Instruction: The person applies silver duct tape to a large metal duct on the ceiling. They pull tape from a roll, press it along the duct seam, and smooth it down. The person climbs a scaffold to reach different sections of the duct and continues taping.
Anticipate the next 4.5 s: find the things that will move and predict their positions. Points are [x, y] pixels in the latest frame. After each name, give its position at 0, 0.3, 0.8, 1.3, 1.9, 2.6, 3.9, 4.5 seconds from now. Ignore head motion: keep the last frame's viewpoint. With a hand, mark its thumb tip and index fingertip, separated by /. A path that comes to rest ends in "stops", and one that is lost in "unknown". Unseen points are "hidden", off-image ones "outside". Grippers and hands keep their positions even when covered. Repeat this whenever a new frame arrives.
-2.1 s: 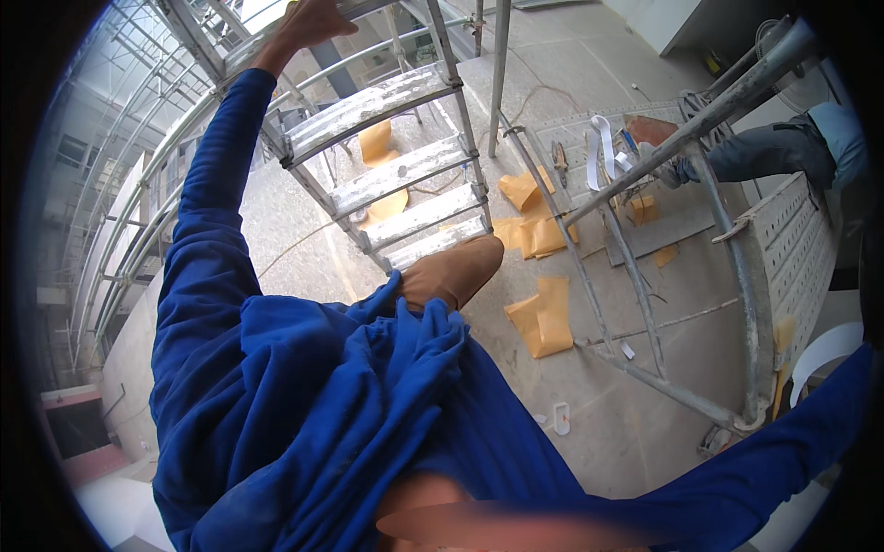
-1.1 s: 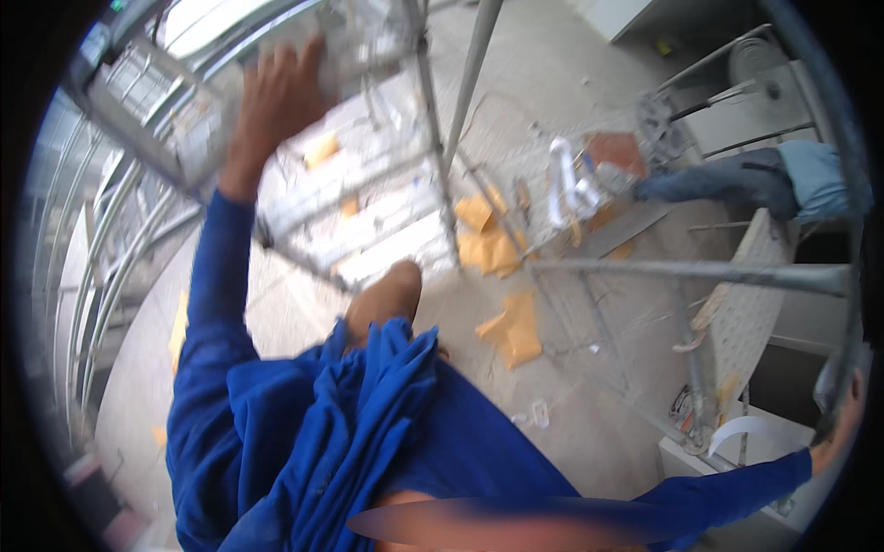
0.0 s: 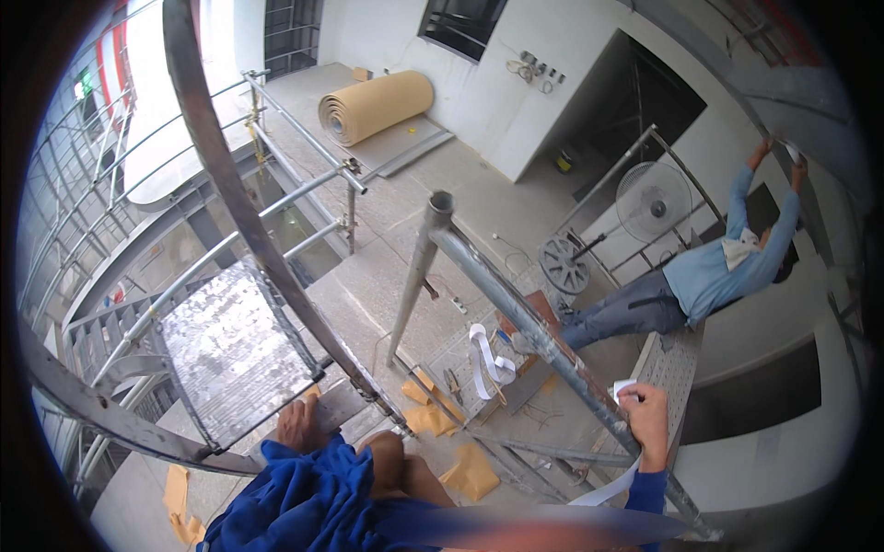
roll of silver foil tape: [624, 392] [626, 398] [642, 394] [641, 387] [642, 392] [641, 389] [654, 384] [729, 378]
blue cloth garment: [311, 490] [301, 448] [265, 428] [361, 95] hidden hidden hidden hidden
white tape backing strip: [608, 490] [605, 489] [591, 511] [588, 524] [549, 514] [554, 528] [586, 511] [608, 492]
left hand: [332, 435]/[311, 400] [334, 436]/[311, 400] [337, 432]/[314, 388] [417, 369]/[412, 298] [315, 219]/[370, 148] outside [160, 199]/[178, 182] [192, 220]/[214, 214]
right hand: [625, 400]/[623, 396] [624, 403]/[623, 400] [641, 392]/[642, 387] [634, 390]/[635, 382] [630, 388]/[630, 381] [632, 388]/[631, 380] [639, 398]/[638, 386] [714, 388]/[715, 375]

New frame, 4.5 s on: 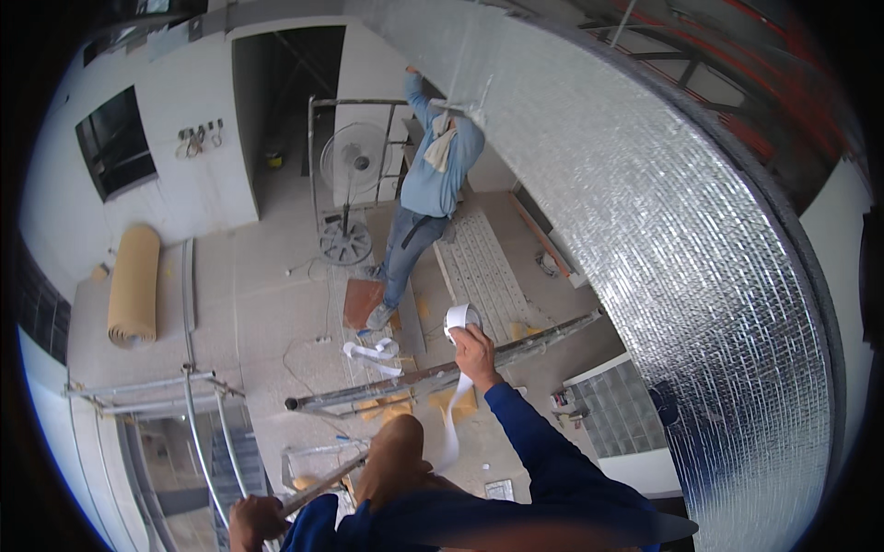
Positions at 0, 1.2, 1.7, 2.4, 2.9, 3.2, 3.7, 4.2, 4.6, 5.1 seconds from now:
roll of silver foil tape: [463, 323] [485, 309] [535, 385] [634, 482] [657, 479] [652, 480] [651, 485] [646, 489] [638, 487] [632, 479]
white tape backing strip: [452, 421] [509, 473] [555, 481] hidden hidden hidden hidden hidden hidden hidden
left hand: [284, 518]/[279, 509] [319, 459]/[309, 449] [320, 452]/[313, 436] [321, 430]/[322, 405] [765, 273]/[745, 153] [765, 271]/[725, 193] [695, 136]/[668, 130] [581, 34]/[576, 58] [553, 23]/[546, 37] [543, 12]/[531, 40]
right hand: [458, 336]/[452, 332] [491, 340]/[478, 329] [540, 423]/[531, 413] [629, 518]/[629, 509] [656, 513]/[661, 501] [655, 521]/[659, 505] [662, 520]/[666, 507] [656, 522]/[657, 507] [649, 518]/[649, 504] [651, 512]/[648, 499]

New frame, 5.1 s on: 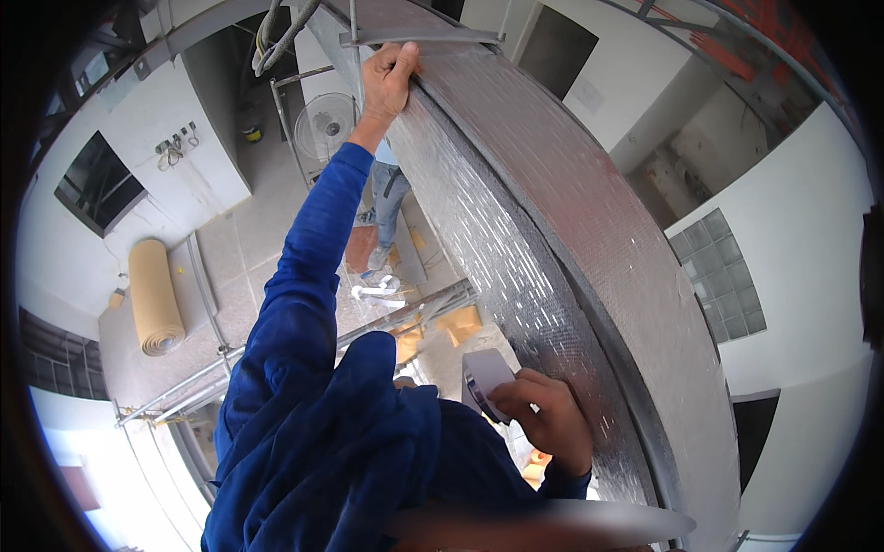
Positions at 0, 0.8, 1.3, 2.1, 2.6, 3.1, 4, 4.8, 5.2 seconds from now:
roll of silver foil tape: [488, 382] [488, 382] [501, 409] [591, 526] [601, 542] [599, 539] outside outside outside
white tape backing strip: hidden hidden hidden [565, 505] [567, 530] [572, 531] outside outside outside
left hand: [416, 47]/[417, 66] [441, 78]/[446, 92] [606, 414]/[642, 348] [640, 485]/[697, 478] [666, 546]/[696, 530] outside outside [721, 547]/[723, 534] [730, 512]/[730, 491]
right hand: [507, 407]/[496, 397] [498, 400]/[491, 392] [500, 422]/[493, 409] [588, 531]/[592, 522] [602, 544]/[608, 533] [600, 539]/[606, 526] outside outside outside

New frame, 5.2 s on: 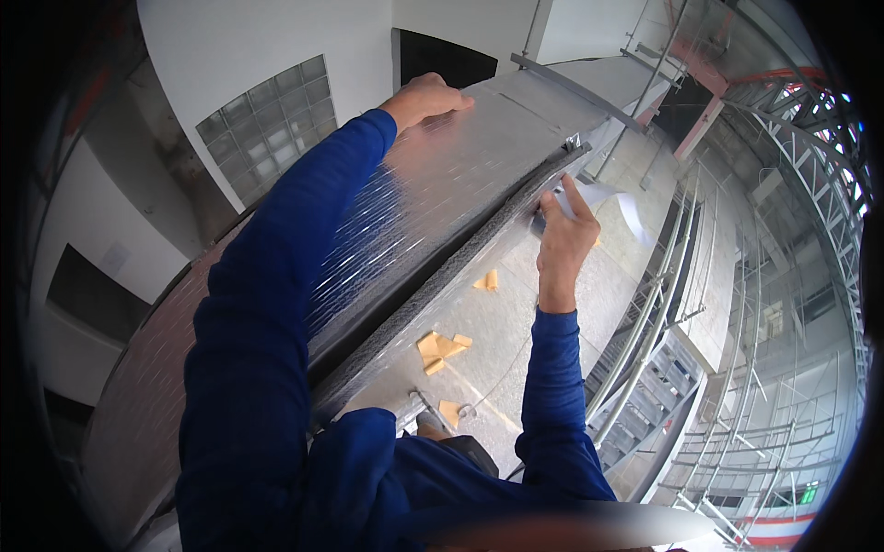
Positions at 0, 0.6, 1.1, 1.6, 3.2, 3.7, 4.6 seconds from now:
roll of silver foil tape: [561, 206] [560, 199] [565, 203] [576, 209] [553, 219] [561, 224] [578, 264]
white tape backing strip: [622, 204] [632, 187] [606, 181] [587, 181] [623, 218] [588, 199] hidden
left hand: [471, 102]/[446, 107] [485, 103]/[461, 103] [497, 107]/[475, 102] [500, 108]/[480, 106] [552, 186]/[541, 151] [551, 173]/[546, 135] [572, 220]/[599, 207]
right hand: [547, 196]/[564, 179] [543, 193]/[560, 176] [552, 195]/[568, 181] [560, 195]/[575, 179] [544, 200]/[559, 185] [550, 213]/[565, 200] [593, 260]/[603, 236]

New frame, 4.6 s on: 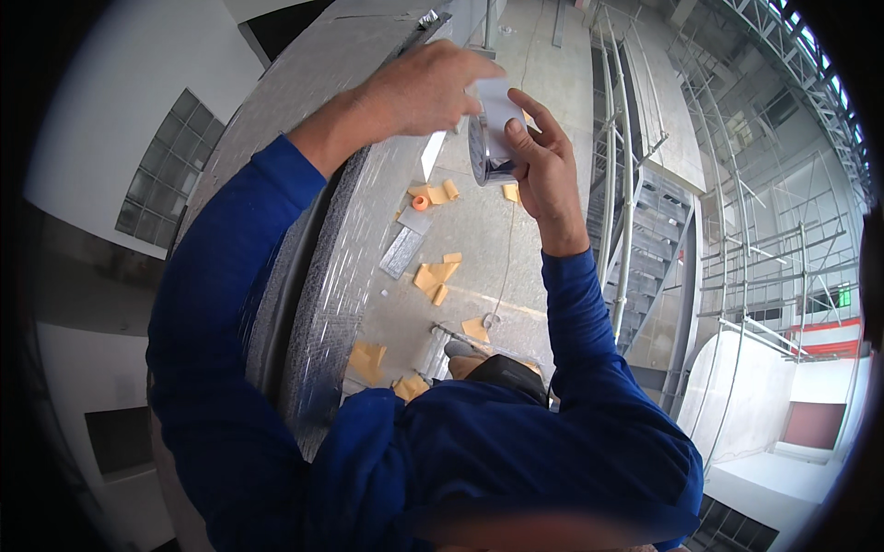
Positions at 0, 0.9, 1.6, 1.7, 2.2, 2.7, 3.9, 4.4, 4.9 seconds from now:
roll of silver foil tape: [496, 135] [507, 178] [507, 167] [507, 164] [532, 158] [509, 140] [492, 139] [489, 136] [489, 112]
white tape backing strip: hidden [521, 116] [517, 120] [515, 120] [496, 118] hidden [444, 229] stops
left hand: [465, 94]/[489, 68] [478, 159]/[513, 111] [497, 128]/[476, 130] [494, 124]/[475, 127] [486, 139]/[488, 119] [499, 153]/[501, 130] [501, 97]/[493, 96] [489, 79]/[479, 78] [476, 70]/[468, 64]
right hand: [508, 123]/[510, 95] [519, 189]/[518, 111] [513, 165]/[503, 130] [511, 162]/[502, 127] [541, 149]/[540, 123] [547, 107]/[515, 106] [533, 105]/[500, 93] [503, 137]/[495, 93] [502, 106]/[497, 81]

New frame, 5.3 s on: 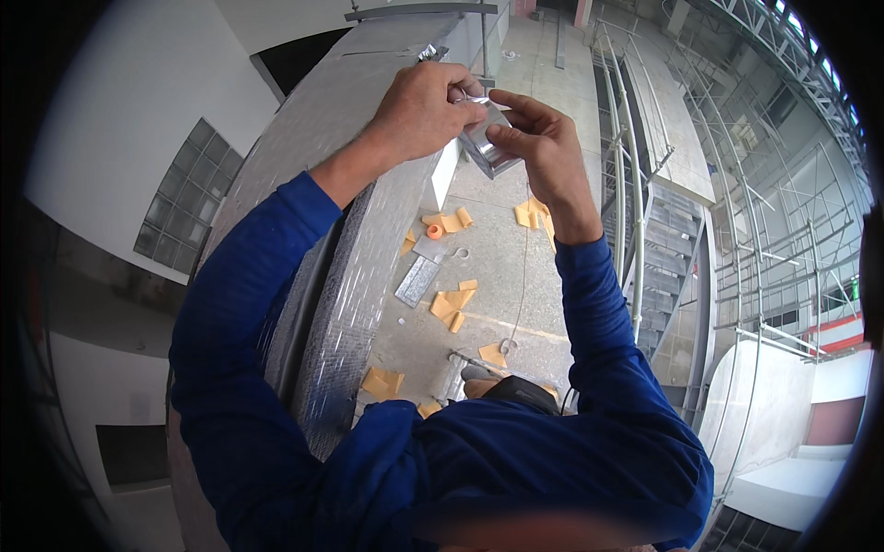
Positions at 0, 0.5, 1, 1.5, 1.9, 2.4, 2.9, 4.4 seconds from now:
roll of silver foil tape: [489, 141] [481, 152] [480, 157] [486, 112] [474, 90] [484, 82] [484, 76] [478, 74]
left hand: [475, 107]/[468, 99] [473, 105]/[466, 103] [471, 103]/[465, 102] [437, 62]/[431, 69] [411, 49]/[405, 59] [406, 58]/[402, 63] [405, 62]/[393, 62] [436, 112]/[394, 89]
right hand: [493, 132]/[491, 98] [484, 139]/[478, 102] [482, 141]/[473, 120] [458, 78]/[458, 86] [428, 55]/[440, 68] [423, 61]/[439, 70] [420, 65]/[437, 69] [415, 64]/[429, 68]

